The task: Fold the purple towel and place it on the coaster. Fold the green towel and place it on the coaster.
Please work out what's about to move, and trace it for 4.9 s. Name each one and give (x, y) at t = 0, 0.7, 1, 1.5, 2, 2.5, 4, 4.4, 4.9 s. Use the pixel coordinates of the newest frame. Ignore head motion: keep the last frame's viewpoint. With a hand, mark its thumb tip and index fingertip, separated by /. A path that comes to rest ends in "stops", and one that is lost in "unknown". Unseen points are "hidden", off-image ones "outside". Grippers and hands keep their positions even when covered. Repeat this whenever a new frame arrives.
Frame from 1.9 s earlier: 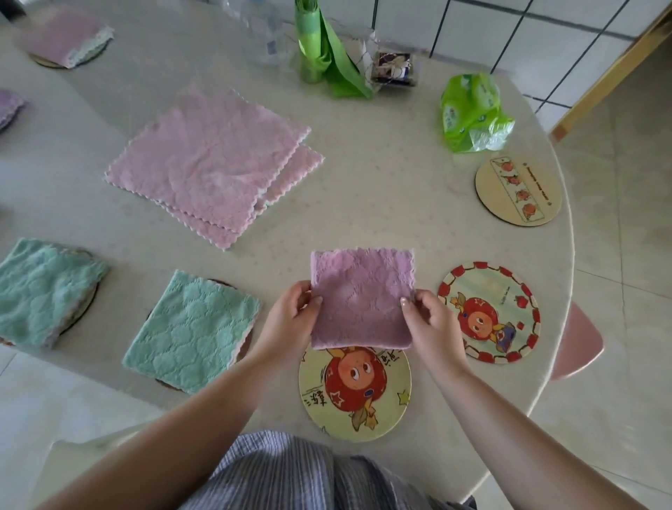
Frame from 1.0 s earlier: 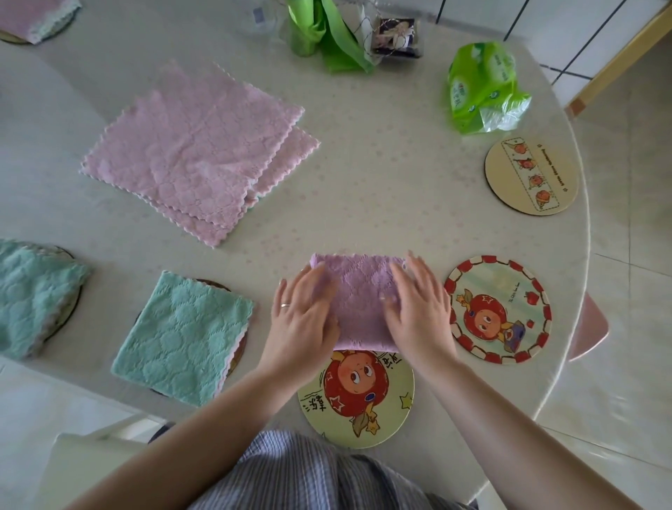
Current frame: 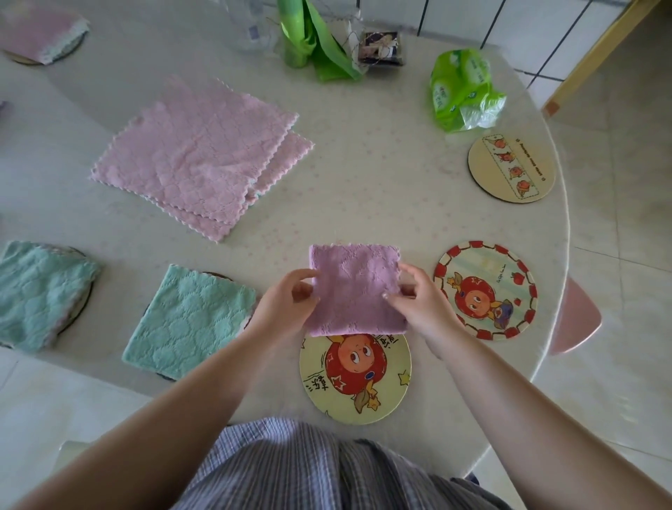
purple towel: (356, 290) (360, 360) (359, 365) (361, 367) (357, 359) stops
green and pink two-sided towel: (197, 147) (197, 147) (197, 147) (197, 147) (197, 147) (191, 141) (215, 14) outside (358, 217)
left hand: (316, 295)/(320, 273) (315, 351)/(329, 344) (310, 357)/(328, 346) (350, 384)/(343, 331) (243, 276)/(255, 268) (140, 197)/(151, 192) outside outside (255, 226)/(241, 241)
right hand: (380, 292)/(396, 259) (387, 391)/(382, 352) (385, 393)/(381, 355) (373, 390)/(388, 336) (300, 295)/(298, 289) (211, 217)/(218, 205) outside outside (462, 233)/(460, 239)

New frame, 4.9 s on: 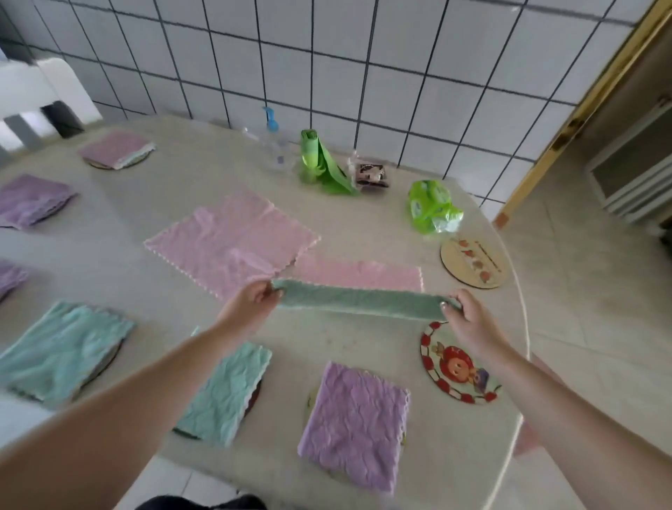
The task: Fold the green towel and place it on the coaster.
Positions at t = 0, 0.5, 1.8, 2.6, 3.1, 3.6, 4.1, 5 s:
green and pink two-sided towel: (359, 291) (364, 326) (364, 308) (361, 311) (367, 299) (372, 284) (372, 283) (364, 291)
left hand: (279, 294)/(269, 304) (292, 312)/(286, 325) (357, 319)/(353, 296) (354, 346)/(357, 344) (342, 318)/(345, 320) (333, 295)/(345, 290) (336, 311)/(344, 308) (333, 288)/(329, 277)
right hand: (439, 304)/(438, 309) (433, 319)/(433, 324) (361, 322)/(369, 300) (367, 284)/(365, 280) (384, 281)/(388, 280) (405, 301)/(399, 284) (404, 314)/(398, 307) (393, 300)/(389, 311)

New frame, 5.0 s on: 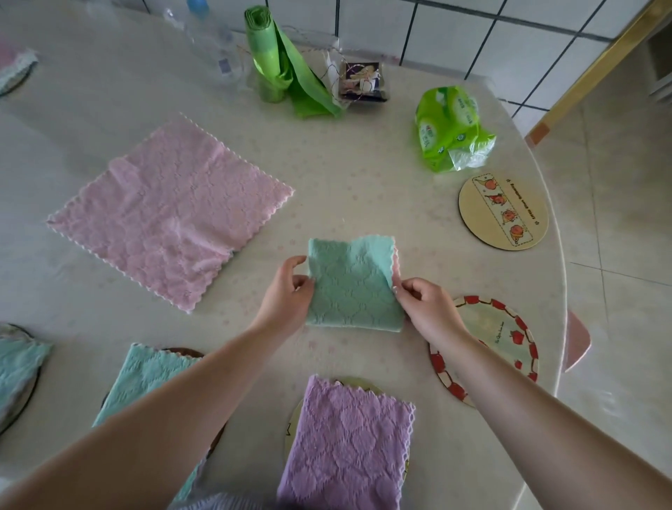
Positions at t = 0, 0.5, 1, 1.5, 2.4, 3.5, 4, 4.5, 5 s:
green and pink two-sided towel: (353, 283) (355, 284) (351, 287) (349, 287) (476, 343) (485, 343) stops
green and pink two-sided towel: (172, 210) (172, 210) (172, 210) (172, 210) (172, 210) (172, 210) (172, 210) (175, 194) (121, 196)
left hand: (312, 274)/(307, 254) (326, 283)/(323, 256) (345, 293)/(333, 253) (316, 284)/(323, 271) (441, 342)/(470, 317) (334, 329)/(339, 322) (93, 282)/(105, 271) (97, 245)/(107, 236) outside
right hand: (393, 284)/(389, 298) (393, 293)/(387, 264) (358, 295)/(372, 253) (384, 295)/(392, 269) (529, 366)/(535, 341) (389, 344)/(377, 334) (151, 307)/(163, 283) (169, 265)/(175, 264) (163, 208)/(137, 192)

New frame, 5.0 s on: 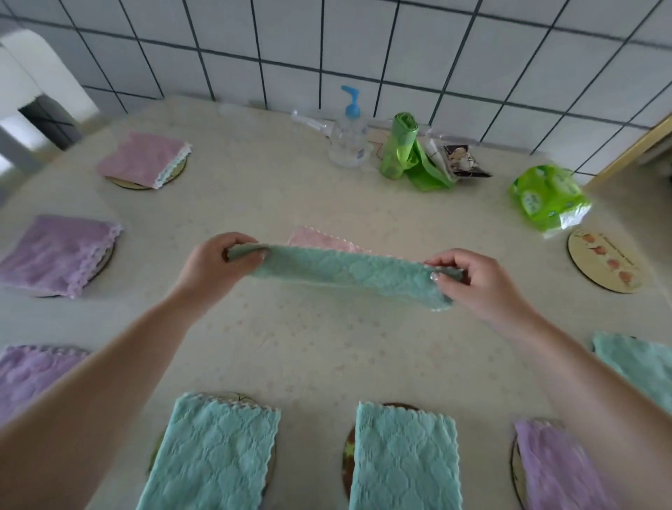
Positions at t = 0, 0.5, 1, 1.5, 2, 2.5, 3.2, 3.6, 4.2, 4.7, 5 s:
green and pink two-sided towel: (346, 268) (368, 228) (359, 250) (353, 334) (354, 314) (356, 308) (352, 311) (345, 310) (341, 313) (337, 345) (337, 304)
left hand: (267, 254)/(261, 254) (281, 150)/(294, 158) (271, 241)/(281, 242) (282, 315)/(281, 325) (291, 263)/(293, 268) (323, 285)/(324, 270) (353, 351)/(358, 346) (300, 319)/(309, 307) (303, 327)/(312, 323) (297, 350)/(303, 346) (299, 308)/(305, 292)
right hand: (427, 279)/(425, 269) (486, 165)/(488, 169) (463, 276)/(458, 264) (430, 334)/(427, 334) (426, 285)/(427, 287) (385, 299)/(386, 276) (363, 275)/(356, 275) (378, 295)/(374, 295) (380, 337)/(375, 329) (382, 370)/(374, 365) (378, 304)/(378, 310)

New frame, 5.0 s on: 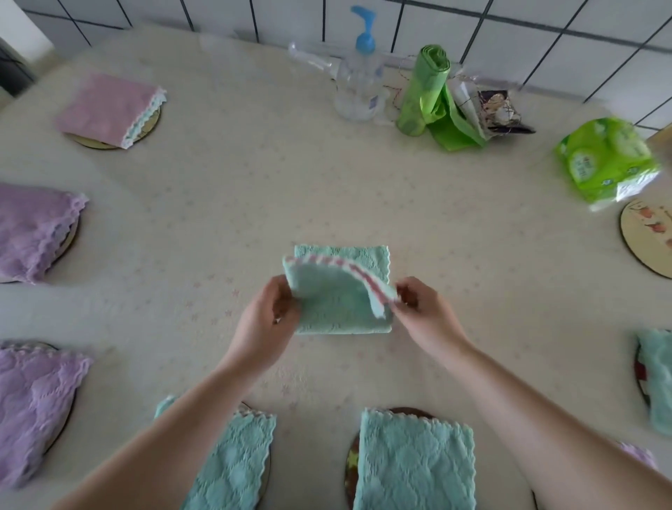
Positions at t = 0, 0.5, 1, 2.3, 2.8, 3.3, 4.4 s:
green and pink two-sided towel: (341, 291) (343, 286) (341, 287) (537, 369) outside outside (663, 239)
left hand: (296, 302)/(303, 282) (310, 291)/(309, 265) (335, 305)/(328, 264) (492, 376)/(512, 346) (665, 343)/outside (656, 240)/(658, 208) (661, 241)/(641, 204)
right hand: (389, 297)/(389, 305) (373, 297)/(383, 255) (353, 303)/(359, 262) (589, 364)/(583, 358) outside outside outside

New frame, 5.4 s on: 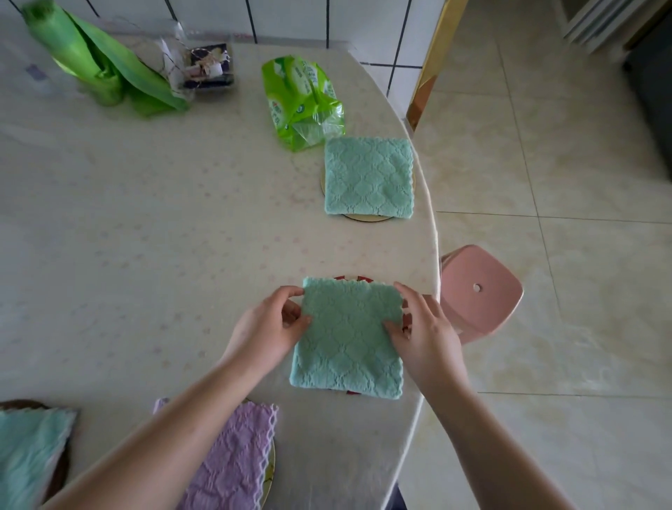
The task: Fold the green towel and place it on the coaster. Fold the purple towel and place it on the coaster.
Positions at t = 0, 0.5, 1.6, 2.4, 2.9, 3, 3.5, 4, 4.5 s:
purple towel: (226, 468) (226, 468) (226, 468) (210, 465) (206, 464) (207, 463) (206, 474) (193, 478) (193, 478)
left hand: (311, 313)/(306, 286) (313, 330)/(301, 291) (348, 367)/(335, 299) (151, 462)/(142, 474) (147, 469)/(131, 486) (149, 469)/(138, 476) outside/(176, 431) outside outside
right hand: (388, 321)/(395, 280) (396, 327)/(412, 298) (352, 350)/(374, 298) (241, 480)/(252, 443) (245, 473)/(242, 427) (245, 475)/(246, 426) outside/(236, 433) (36, 497)/(54, 458) (23, 494)/(36, 443)

